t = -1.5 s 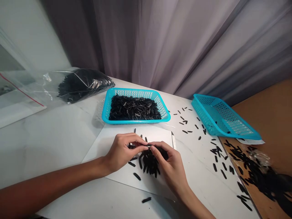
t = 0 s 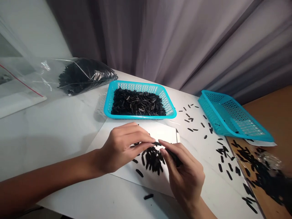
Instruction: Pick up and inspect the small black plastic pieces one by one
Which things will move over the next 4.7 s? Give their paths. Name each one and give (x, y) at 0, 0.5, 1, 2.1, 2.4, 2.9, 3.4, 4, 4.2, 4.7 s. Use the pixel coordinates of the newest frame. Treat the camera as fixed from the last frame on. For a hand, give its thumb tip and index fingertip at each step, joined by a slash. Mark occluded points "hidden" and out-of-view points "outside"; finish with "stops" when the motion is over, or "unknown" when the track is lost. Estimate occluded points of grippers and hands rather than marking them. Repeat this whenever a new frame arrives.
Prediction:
small black plastic piece: (156, 144) (160, 150) (163, 144) (156, 154) (155, 149) (158, 145) (155, 139) (156, 146) (155, 141) (162, 144)
left hand: (153, 142)/(156, 142) (157, 152)/(162, 151) (157, 150)/(159, 143) (157, 158)/(154, 156) (156, 154)/(154, 152) (149, 145)/(157, 145) (153, 141)/(155, 139) (157, 148)/(158, 143) (153, 141)/(154, 139) (151, 133)/(154, 133)
right hand: (163, 150)/(159, 142) (166, 152)/(162, 148) (168, 148)/(164, 147) (159, 153)/(156, 158) (157, 150)/(155, 156) (158, 142)/(163, 156) (160, 145)/(156, 146) (159, 148)/(155, 146) (154, 148)/(150, 141) (173, 141)/(161, 133)

